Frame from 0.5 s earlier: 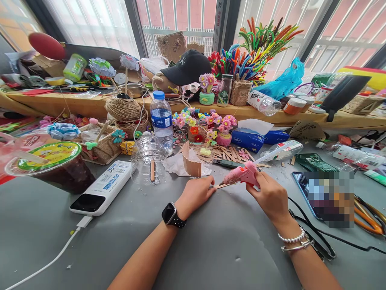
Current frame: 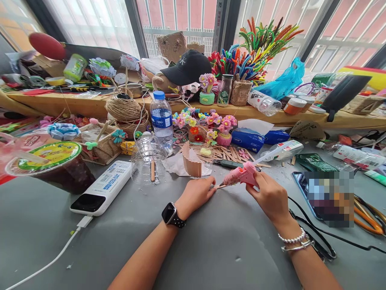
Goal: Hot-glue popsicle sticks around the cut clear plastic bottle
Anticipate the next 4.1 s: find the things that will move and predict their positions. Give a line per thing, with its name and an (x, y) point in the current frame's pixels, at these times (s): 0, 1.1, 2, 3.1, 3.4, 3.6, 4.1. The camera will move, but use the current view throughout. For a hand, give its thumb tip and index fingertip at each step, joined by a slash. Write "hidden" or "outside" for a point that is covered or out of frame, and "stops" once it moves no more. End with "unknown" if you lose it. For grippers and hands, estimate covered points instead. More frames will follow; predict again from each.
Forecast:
pink hot glue gun: (244, 175) (244, 175) (244, 175) (261, 166) (253, 170) (247, 173) (242, 175)
right hand: (251, 180)/(251, 174) (252, 180)/(251, 174) (253, 180)/(251, 172) (259, 175)/(268, 177) (253, 178)/(261, 180) (250, 180)/(255, 176) (249, 181)/(250, 176)

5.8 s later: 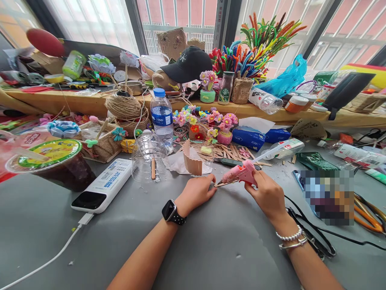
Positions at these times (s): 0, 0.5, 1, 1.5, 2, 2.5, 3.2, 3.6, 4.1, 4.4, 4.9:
pink hot glue gun: (242, 173) (242, 173) (242, 173) (242, 173) (242, 173) (244, 173) (249, 170) (257, 167) (259, 166) (256, 169) (256, 169)
right hand: (250, 180)/(249, 173) (250, 180)/(249, 172) (251, 180)/(250, 173) (251, 180)/(249, 173) (250, 179)/(249, 172) (251, 179)/(251, 173) (252, 179)/(257, 173) (254, 175)/(265, 181) (257, 175)/(268, 182) (256, 178)/(265, 179) (257, 178)/(265, 178)

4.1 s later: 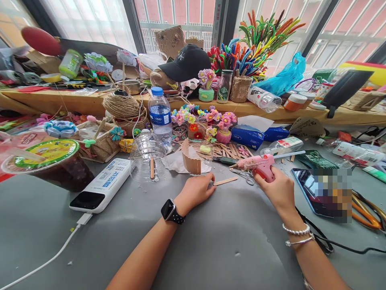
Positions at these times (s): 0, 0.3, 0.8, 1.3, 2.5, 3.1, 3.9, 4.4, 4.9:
left hand: (214, 187)/(213, 182) (214, 188)/(213, 182) (214, 188)/(213, 182) (214, 188)/(213, 182) (216, 186)/(213, 182) (217, 187)/(214, 183) (215, 188)/(213, 184) (215, 187)/(212, 187) (215, 185)/(209, 190)
right hand: (255, 173)/(267, 180) (255, 176)/(264, 177) (256, 177)/(264, 176) (258, 176)/(265, 173) (265, 174)/(274, 173) (256, 173)/(266, 172) (253, 172)/(264, 171) (253, 174)/(264, 175) (253, 173)/(264, 176)

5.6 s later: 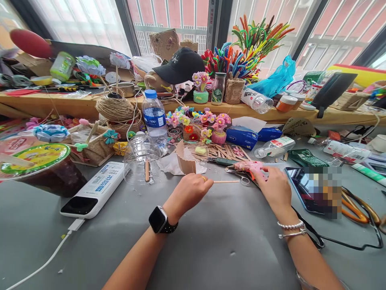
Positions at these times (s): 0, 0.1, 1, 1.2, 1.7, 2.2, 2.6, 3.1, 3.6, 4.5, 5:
wooden popsicle stick: (226, 182) (227, 181) (218, 184) (219, 183) (224, 180) (228, 177) (225, 175) (225, 171) (224, 174) (261, 123) (230, 141)
left hand: (207, 183)/(203, 189) (207, 182)/(204, 189) (209, 185)/(209, 190) (211, 187)/(212, 191) (212, 186)/(214, 193) (214, 185)/(214, 191) (216, 187)/(218, 189) (217, 187)/(218, 188) (219, 189)/(221, 188) (199, 170)/(176, 144) (198, 171)/(177, 145)
right hand: (252, 171)/(261, 170) (254, 169)/(262, 167) (222, 190)/(220, 184) (223, 188)/(221, 184) (224, 187)/(222, 185) (226, 186)/(223, 184) (227, 187)/(223, 185) (229, 187)/(225, 185) (228, 187)/(226, 185) (284, 126)/(290, 126) (249, 135)/(248, 138)

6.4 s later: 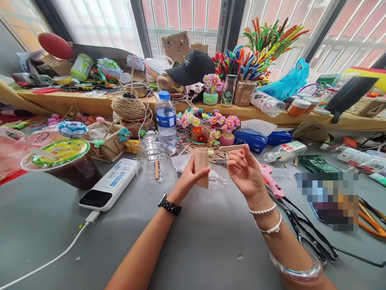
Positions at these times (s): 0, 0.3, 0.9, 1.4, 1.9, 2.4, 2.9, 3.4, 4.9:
wooden popsicle stick: (232, 147) (234, 147) (230, 164) (233, 169) (231, 177) (229, 180) stops
cut clear plastic bottle covered with popsicle sticks: (202, 168) (203, 169) (207, 172) (209, 171) (212, 173) (215, 175) stops
left hand: (209, 168)/(204, 152) (207, 167)/(207, 155) (213, 172)/(209, 161) (215, 171)/(210, 162) (219, 174)/(212, 160) (222, 177)/(214, 160) (223, 180)/(214, 160) (223, 180)/(213, 159) (227, 183)/(213, 160)
right hand: (247, 146)/(246, 156) (248, 146)/(248, 157) (242, 153)/(246, 156) (243, 156)/(245, 159) (239, 161)/(240, 163) (236, 163)/(239, 166) (235, 164)/(240, 167) (235, 165)/(239, 167) (229, 161)/(228, 163)

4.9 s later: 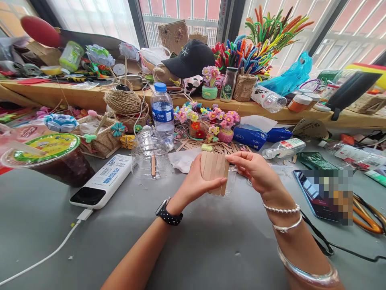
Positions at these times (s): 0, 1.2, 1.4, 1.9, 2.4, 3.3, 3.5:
wooden popsicle stick: (225, 176) (222, 172) stops
left hand: (225, 180)/(211, 156) (221, 176)/(207, 154) (220, 176)/(206, 154) (221, 175)/(207, 154) (222, 174)/(208, 154) (219, 170)/(206, 154) (220, 170)/(206, 154)
right hand: (228, 157)/(227, 159) (220, 194)/(224, 148) stops

